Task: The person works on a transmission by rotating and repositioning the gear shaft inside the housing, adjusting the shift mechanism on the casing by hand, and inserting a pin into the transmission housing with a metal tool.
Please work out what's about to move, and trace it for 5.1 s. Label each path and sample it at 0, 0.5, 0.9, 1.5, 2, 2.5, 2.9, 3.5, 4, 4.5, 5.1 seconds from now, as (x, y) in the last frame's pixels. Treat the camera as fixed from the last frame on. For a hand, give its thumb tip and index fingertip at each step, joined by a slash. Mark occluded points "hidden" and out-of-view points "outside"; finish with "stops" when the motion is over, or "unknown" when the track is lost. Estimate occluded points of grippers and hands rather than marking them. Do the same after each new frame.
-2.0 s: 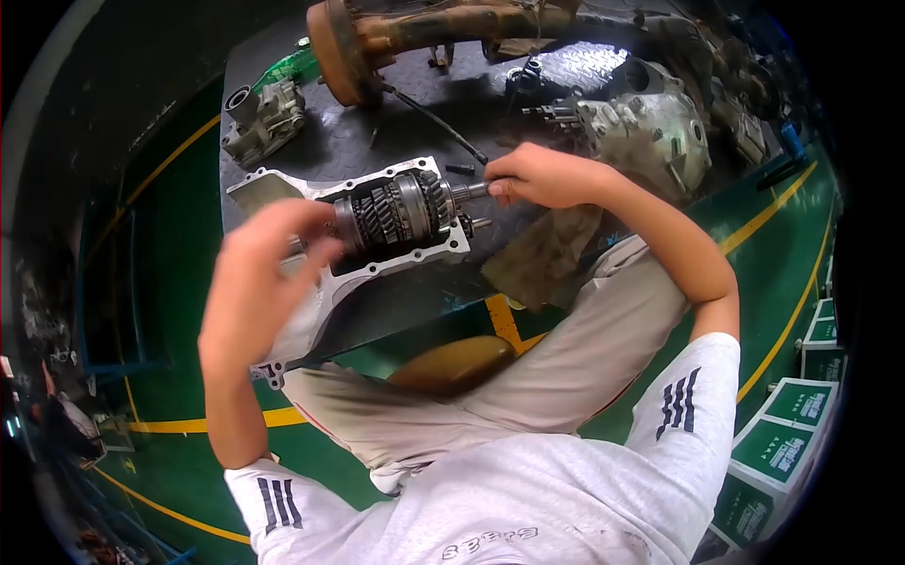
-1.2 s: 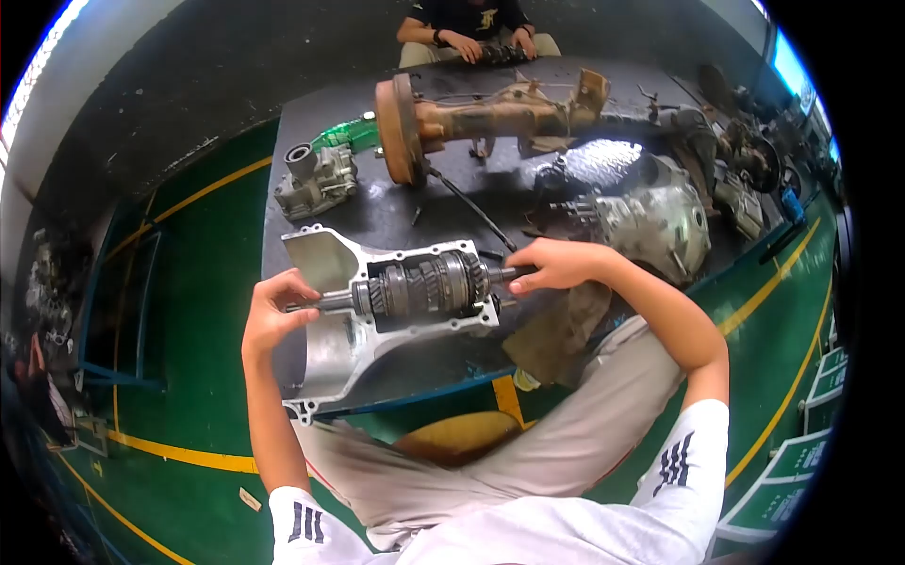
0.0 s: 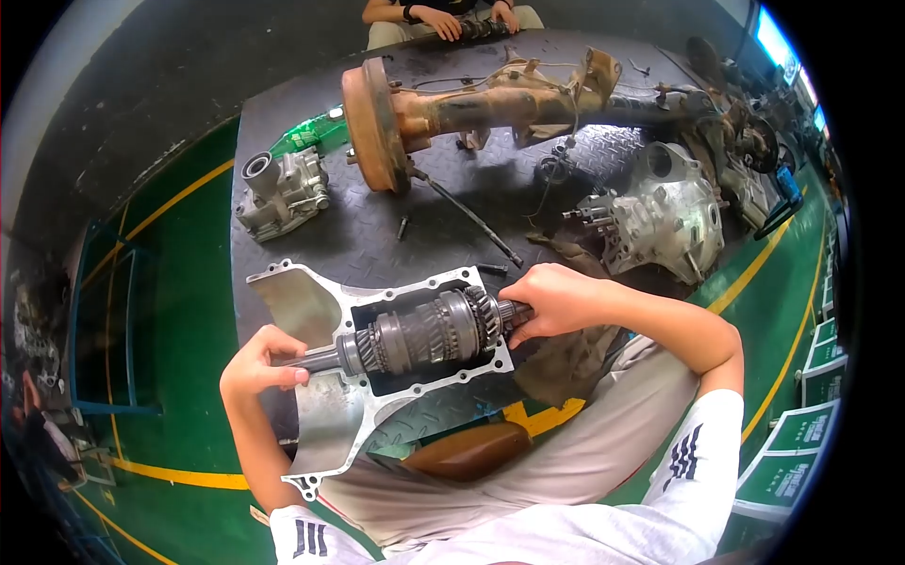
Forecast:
small helical gear: hidden hidden hidden hidden hidden hidden hidden hidden hidden (624, 175) (600, 246)
right hand: (516, 347)/(519, 312) (519, 346)/(516, 314) (516, 349)/(516, 312) (518, 346)/(517, 314) (520, 344)/(520, 318) (517, 343)/(518, 315) (518, 343)/(518, 318) (610, 164)/(618, 157) (601, 193)/(614, 176) (616, 166)/(626, 172) (608, 258)/(595, 231)

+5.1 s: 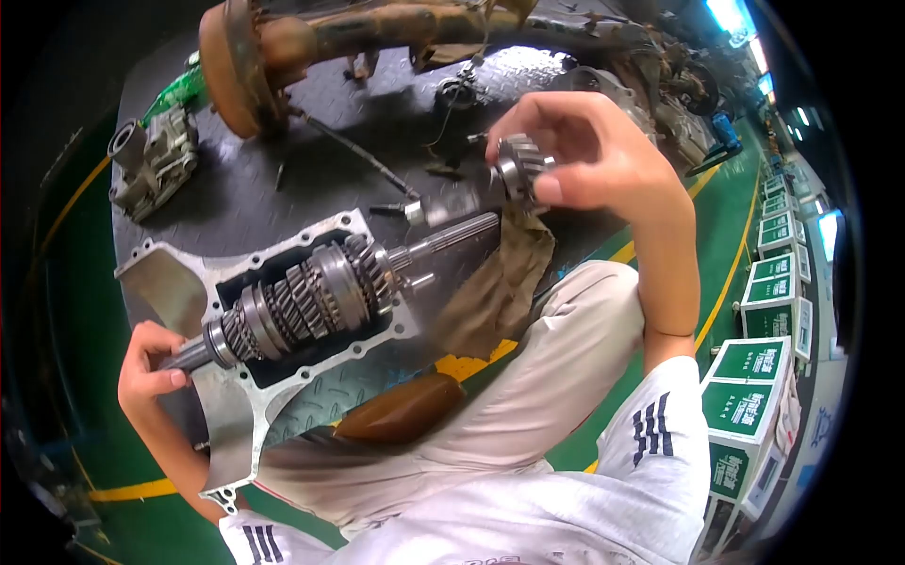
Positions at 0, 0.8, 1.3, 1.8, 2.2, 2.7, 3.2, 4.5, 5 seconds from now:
left hand: (179, 380)/(182, 372) (178, 379)/(181, 369) (178, 379)/(180, 374) (178, 377)/(180, 373) (196, 377)/(202, 373) (192, 382)/(197, 384) (191, 381)/(187, 389) outside (572, 559)/(576, 543)
right hand: (534, 186)/(512, 151) (518, 75)/(545, 84) (502, 86)/(524, 76) (511, 271)/(531, 250) (532, 224)/(518, 204) (523, 243)/(514, 231) (513, 256)/(505, 250) (500, 236)/(500, 225) (513, 247)/(519, 240)

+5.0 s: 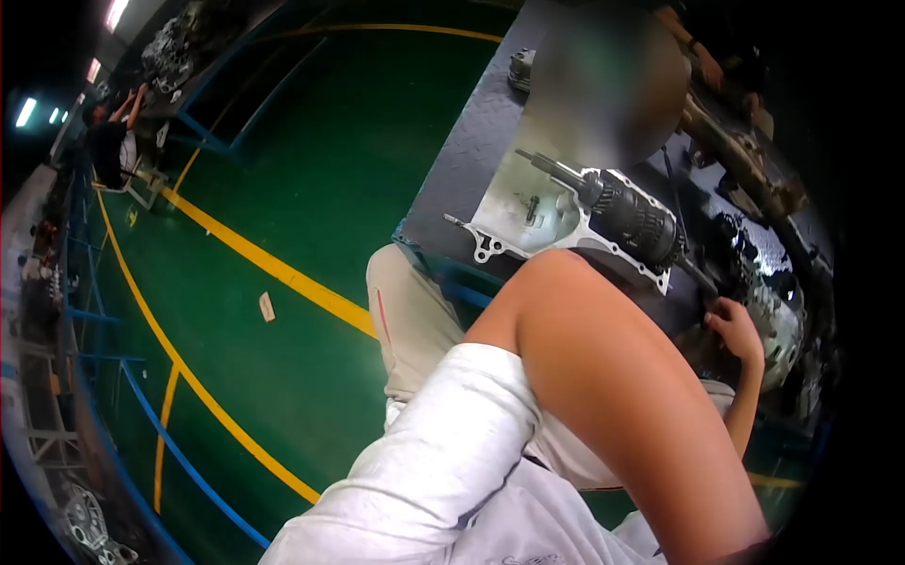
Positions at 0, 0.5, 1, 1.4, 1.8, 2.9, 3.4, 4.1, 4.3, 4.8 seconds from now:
left hand: (662, 489)/(675, 474) (667, 503)/(680, 486) (663, 517)/(677, 500) (670, 533)/(684, 514) (669, 543)/(683, 523) (629, 514)/(641, 500) (516, 208)/(527, 199) (507, 193)/(513, 185) (496, 187)/(502, 177) (484, 107)/(482, 104)
right hand: (708, 319)/(712, 320) (709, 322)/(711, 324) (710, 324)/(713, 327) (711, 324)/(711, 324) (710, 327)/(711, 325) (712, 315)/(711, 314) (721, 304)/(721, 309) (772, 298)/(771, 301) (759, 322)/(761, 325) (747, 327)/(751, 332)

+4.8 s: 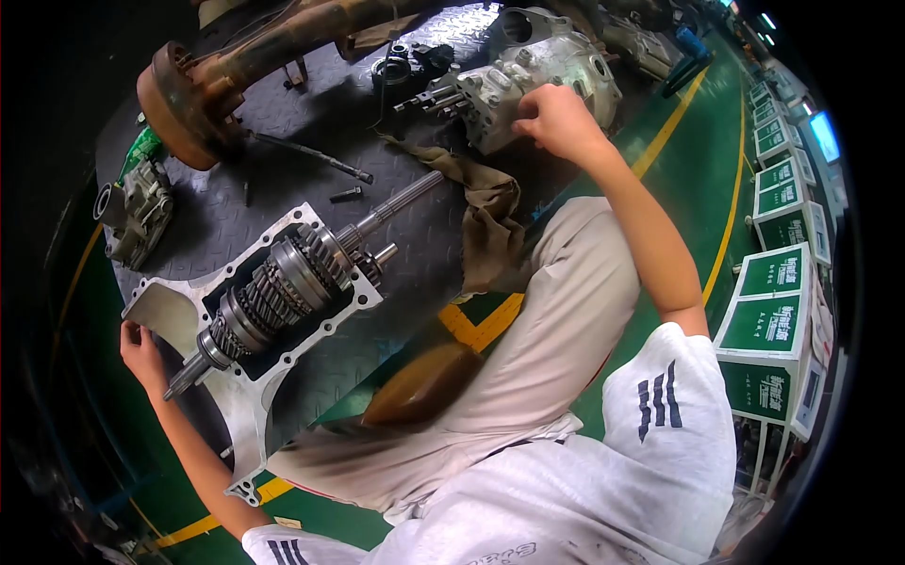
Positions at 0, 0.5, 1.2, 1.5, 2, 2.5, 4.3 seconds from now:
aluminium transmission casing with shift rods: (539, 85) (539, 85) (523, 78) (523, 73) (537, 70) (547, 43) hidden
left hand: (143, 324)/(140, 320) (156, 323)/(145, 314) (161, 321)/(149, 309) (161, 321)/(148, 310) (158, 324)/(147, 314) (155, 325)/(147, 315) unknown
right hand: (520, 126)/(530, 121) (520, 131)/(532, 122) (422, 124)/(406, 92) (414, 116)/(414, 97) (424, 103)/(423, 85) outside unknown

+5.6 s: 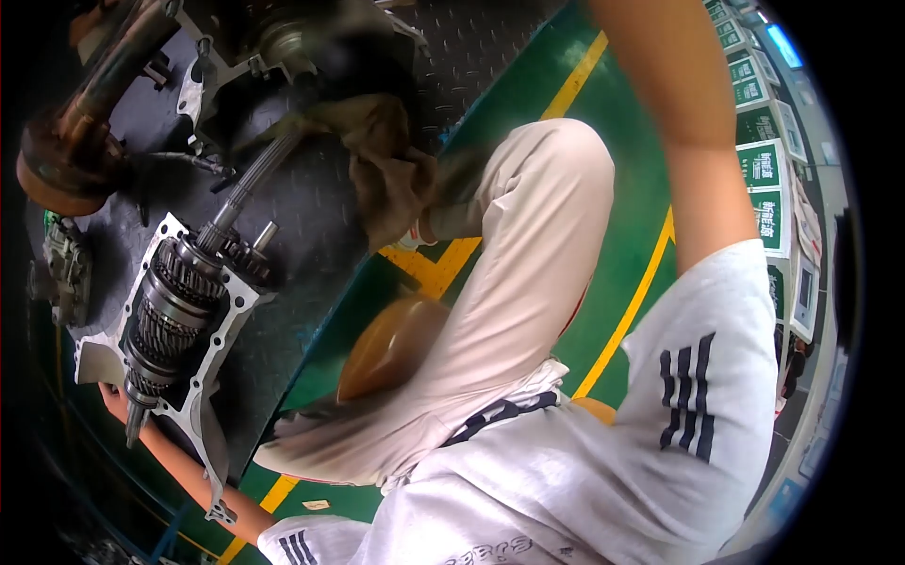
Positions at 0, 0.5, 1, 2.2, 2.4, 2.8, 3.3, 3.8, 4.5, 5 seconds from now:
aluminium transmission casing with shift rods: hidden (286, 76) (286, 76) (286, 76) (286, 76) (286, 76) (286, 76) outside outside outside
brown cloth rag: (385, 162) (385, 162) (420, 148) (421, 129) stops

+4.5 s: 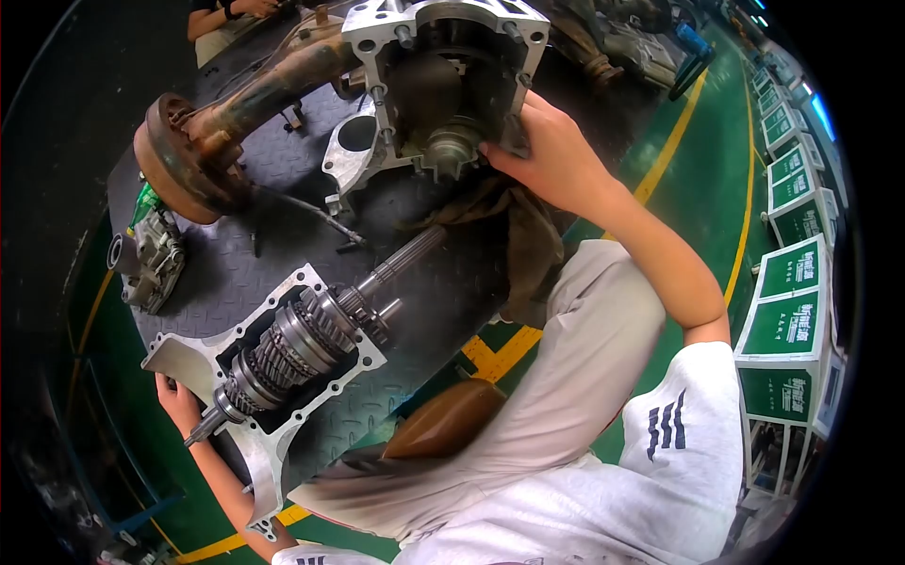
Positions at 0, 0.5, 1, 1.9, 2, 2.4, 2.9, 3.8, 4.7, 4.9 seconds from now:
aluminium transmission casing with shift rods: (441, 90) (441, 90) (442, 86) (445, 83) (446, 82) (453, 77) (458, 79) (458, 72) (415, 76) (411, 84)
right hand: (486, 148)/(496, 118) (505, 133)/(522, 86) (503, 137)/(501, 83) outside (564, 6)/(509, 1) (569, 36)/(537, 22) (536, 70)/(526, 32) (521, 65)/(540, 12) (437, 98)/(436, 57) (416, 57)/(399, 29)

